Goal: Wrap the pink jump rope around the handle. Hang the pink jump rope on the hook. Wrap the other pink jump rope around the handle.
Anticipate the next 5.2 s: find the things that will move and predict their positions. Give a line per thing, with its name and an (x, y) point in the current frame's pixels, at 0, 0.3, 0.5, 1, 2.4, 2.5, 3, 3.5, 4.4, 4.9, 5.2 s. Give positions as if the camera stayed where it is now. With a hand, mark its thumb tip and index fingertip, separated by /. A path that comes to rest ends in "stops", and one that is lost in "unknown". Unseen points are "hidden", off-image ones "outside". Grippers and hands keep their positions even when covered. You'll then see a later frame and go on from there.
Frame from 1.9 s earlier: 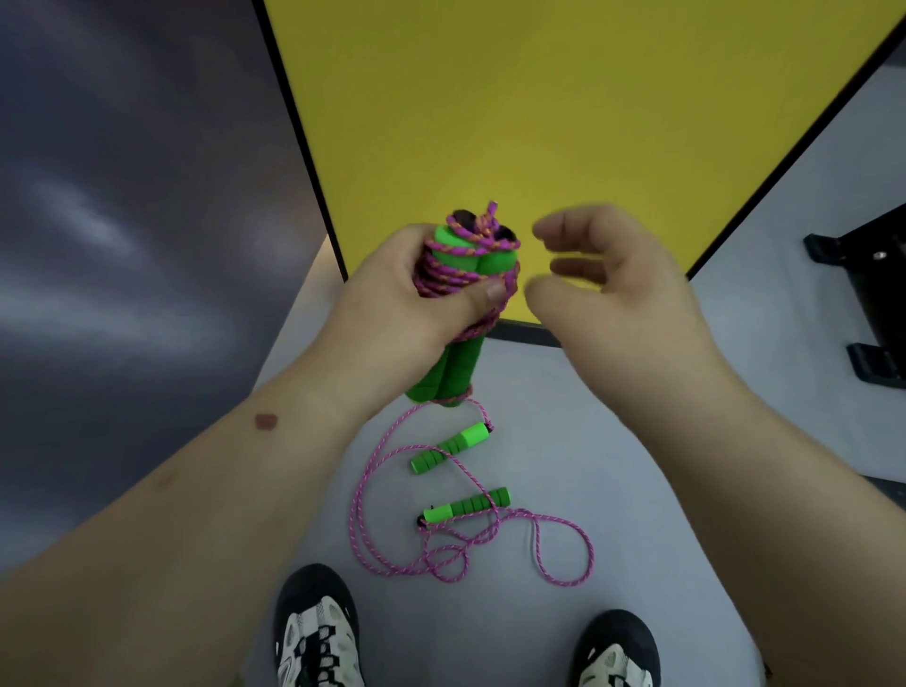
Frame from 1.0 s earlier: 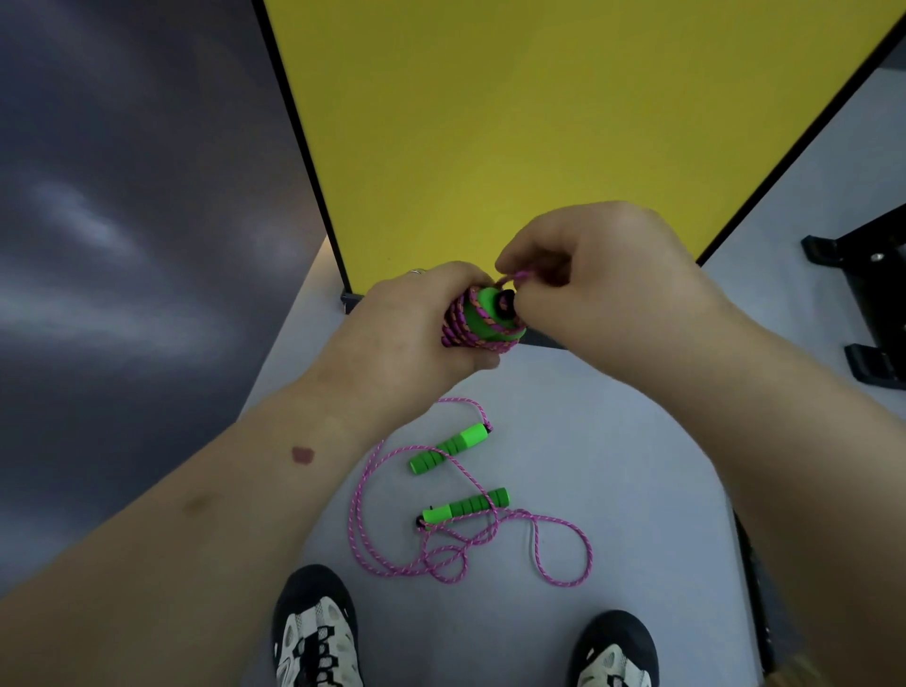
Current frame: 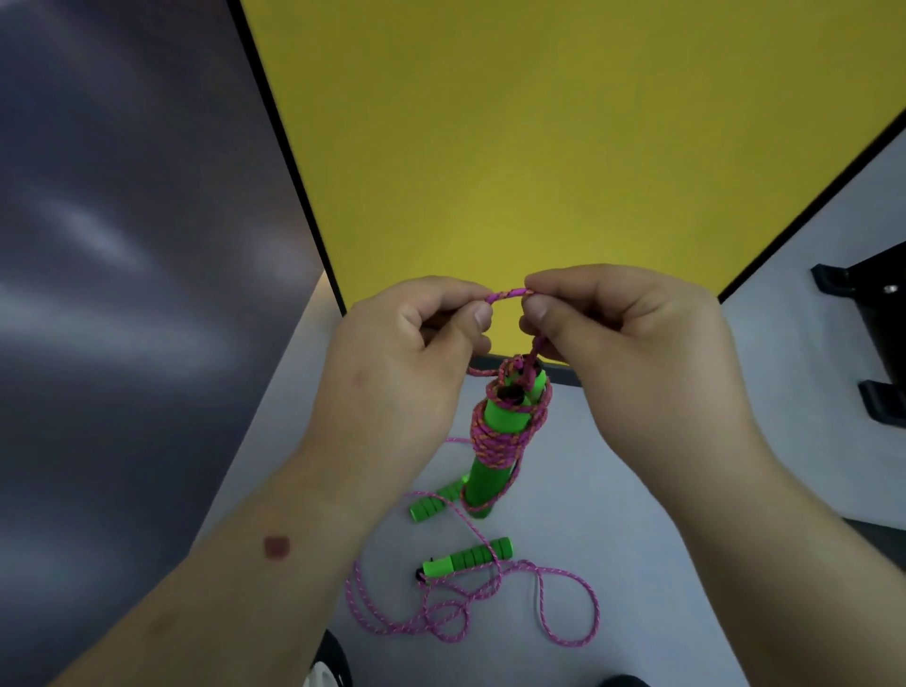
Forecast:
pink jump rope with green handles: (501, 432) (513, 325) (550, 183) hidden hidden hidden hidden hidden hidden hidden hidden
pink jump rope with green handles: (453, 545) (453, 545) (453, 545) (453, 545) (453, 545) (453, 545) (453, 545) (453, 545) (453, 508) (479, 448) (470, 438)
left hand: (477, 304)/(496, 298) (493, 45)/(520, 26) unknown
right hand: (536, 301)/(526, 284) (592, 21)/outside unknown

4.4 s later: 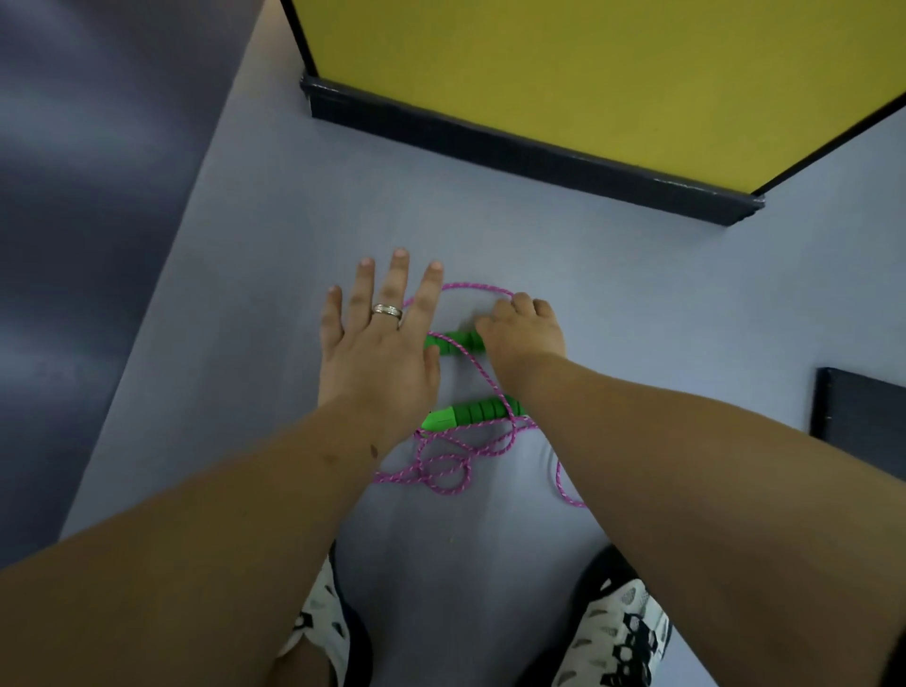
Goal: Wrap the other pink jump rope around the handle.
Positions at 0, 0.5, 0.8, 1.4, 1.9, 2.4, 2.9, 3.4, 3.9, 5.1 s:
pink jump rope with green handles: (462, 354) (531, 258) (585, 152) (528, 219) (567, 267) (558, 280) (574, 286) (577, 287) (578, 292) (597, 303)
left hand: (430, 340)/(426, 256) (478, 318)/(495, 167) (558, 204)/(519, 198) (658, 275)/(631, 299) (729, 324)/(692, 350) (734, 336)/(677, 354) (737, 346)/(690, 370) (742, 356)/(685, 371) (740, 361)/(683, 367) (774, 373)/(709, 378)
right hand: (507, 358)/(487, 325) (546, 282)/(536, 230) (668, 184)/(676, 82) (746, 184)/(721, 108) outside/(893, 105) (874, 208)/(834, 161) (780, 286)/(727, 244) outside (898, 211)/(841, 187) outside/(889, 160)

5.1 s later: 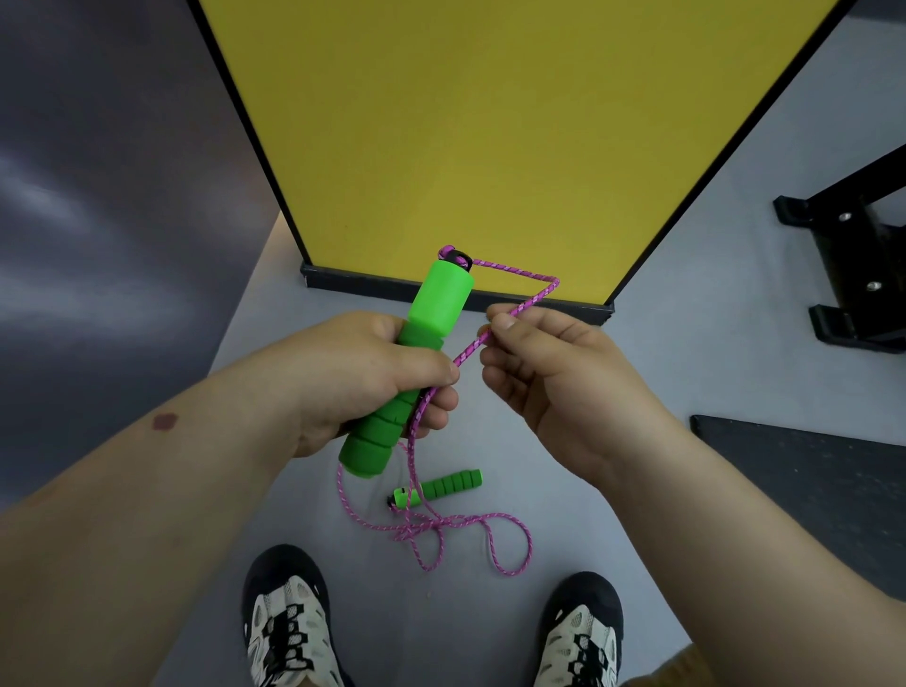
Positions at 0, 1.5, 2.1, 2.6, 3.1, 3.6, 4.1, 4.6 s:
right hand: (495, 323)/(484, 316) (505, 324)/(496, 315) (516, 315)/(507, 308) (472, 351)/(461, 340) (488, 333)/(479, 330) (508, 322)/(500, 316) (473, 351)/(466, 340) (484, 335)/(475, 334)

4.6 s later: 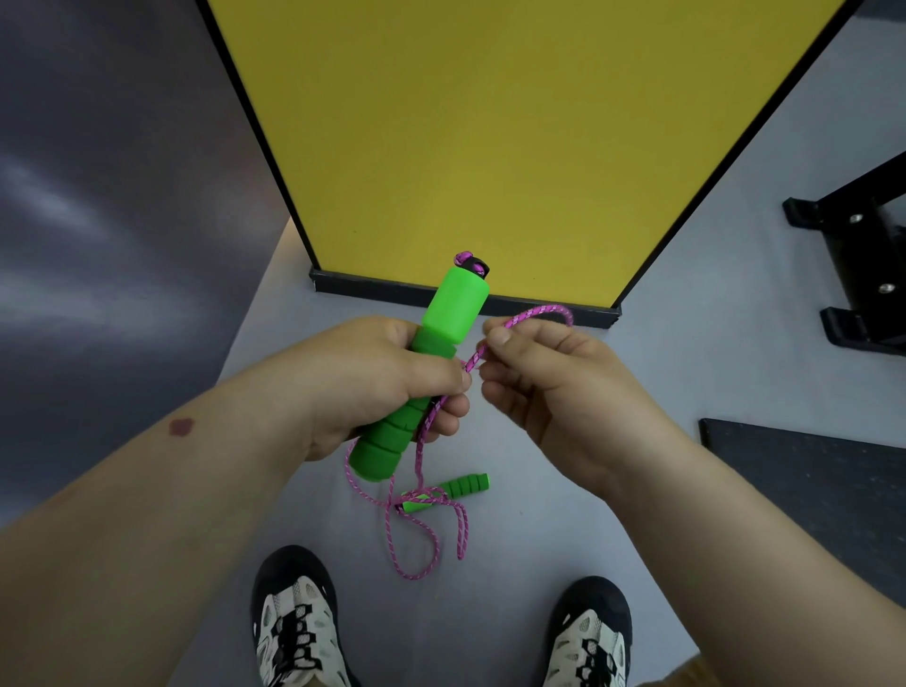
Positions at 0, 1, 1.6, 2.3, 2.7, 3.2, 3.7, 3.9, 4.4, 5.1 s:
right hand: (489, 337)/(481, 336) (485, 343)/(476, 336) (476, 349)/(465, 347) (485, 335)/(482, 344) (516, 319)/(509, 319) (477, 350)/(468, 349) (504, 324)/(499, 324) (476, 353)/(467, 348) (516, 317)/(508, 316) (517, 315)/(510, 315)

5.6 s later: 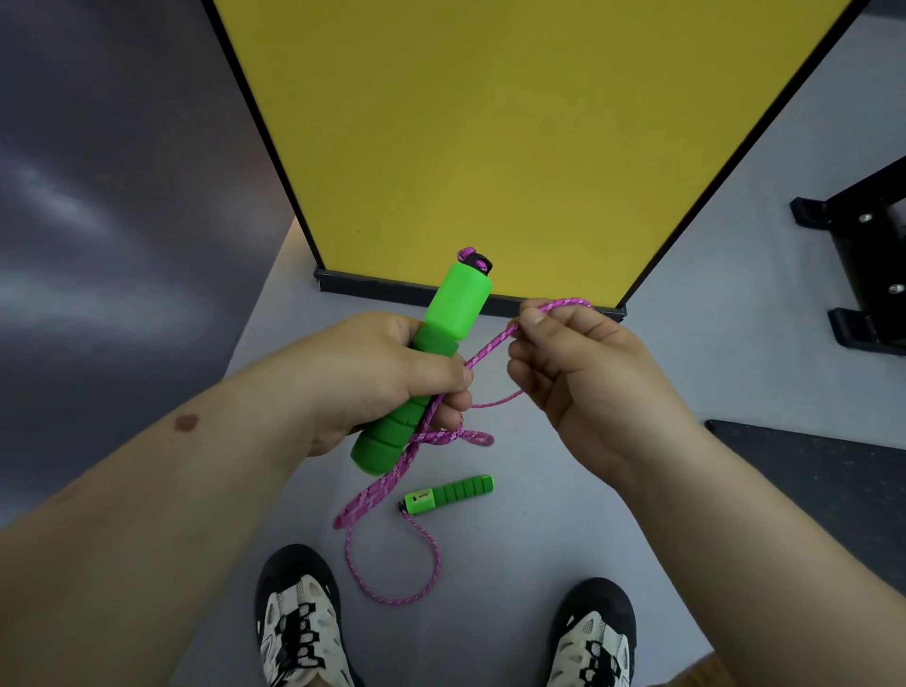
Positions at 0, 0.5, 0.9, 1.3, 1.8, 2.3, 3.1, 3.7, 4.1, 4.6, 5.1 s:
pink jump rope with green handles: (430, 361) (432, 362) (431, 362) (432, 362) (431, 364) (431, 360) (431, 362) (432, 346) (399, 340) (395, 327) (434, 345)
left hand: (471, 379)/(469, 379) (471, 381)/(470, 382) (472, 380)/(467, 380) (472, 380)/(470, 380) (470, 384)/(465, 381) (469, 385)/(466, 381) (469, 388)/(466, 382) (468, 361)/(486, 338) (414, 351)/(412, 357) (407, 331)/(401, 337) (477, 360)/(472, 366)
right hand: (522, 316)/(514, 313) (484, 347)/(480, 344) (524, 314)/(516, 312) (494, 337)/(489, 334) (514, 320)/(509, 319) (527, 315)/(521, 313) (526, 314)/(517, 321) (512, 317)/(502, 314) (552, 294)/(534, 289) (531, 304)/(510, 296) (517, 315)/(506, 308)

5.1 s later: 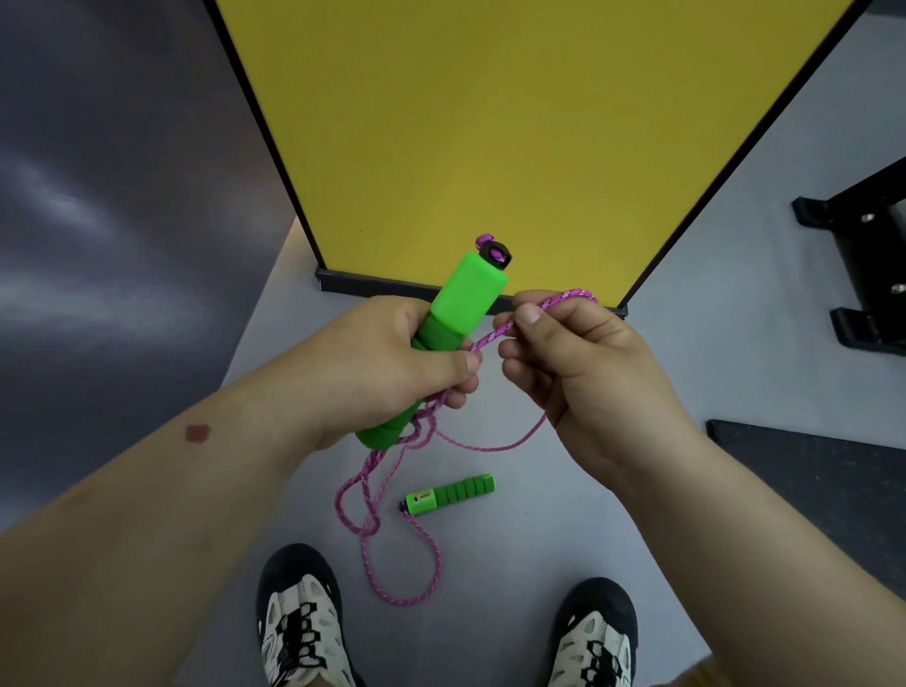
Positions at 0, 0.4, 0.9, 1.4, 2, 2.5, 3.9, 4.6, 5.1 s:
left hand: (480, 359)/(475, 365) (474, 354)/(473, 356) (471, 365)/(470, 363) (472, 374)/(471, 363) (485, 369)/(482, 368) (477, 365)/(479, 364) (491, 382)/(486, 377) (475, 374)/(478, 374) (486, 364)/(474, 360)
right hand: (520, 314)/(509, 307) (507, 320)/(494, 318) (548, 293)/(540, 299) (525, 311)/(518, 313) (537, 300)/(529, 301) (538, 297)/(513, 299) (526, 302)/(527, 310) (509, 320)/(497, 312) (502, 323)/(490, 316)

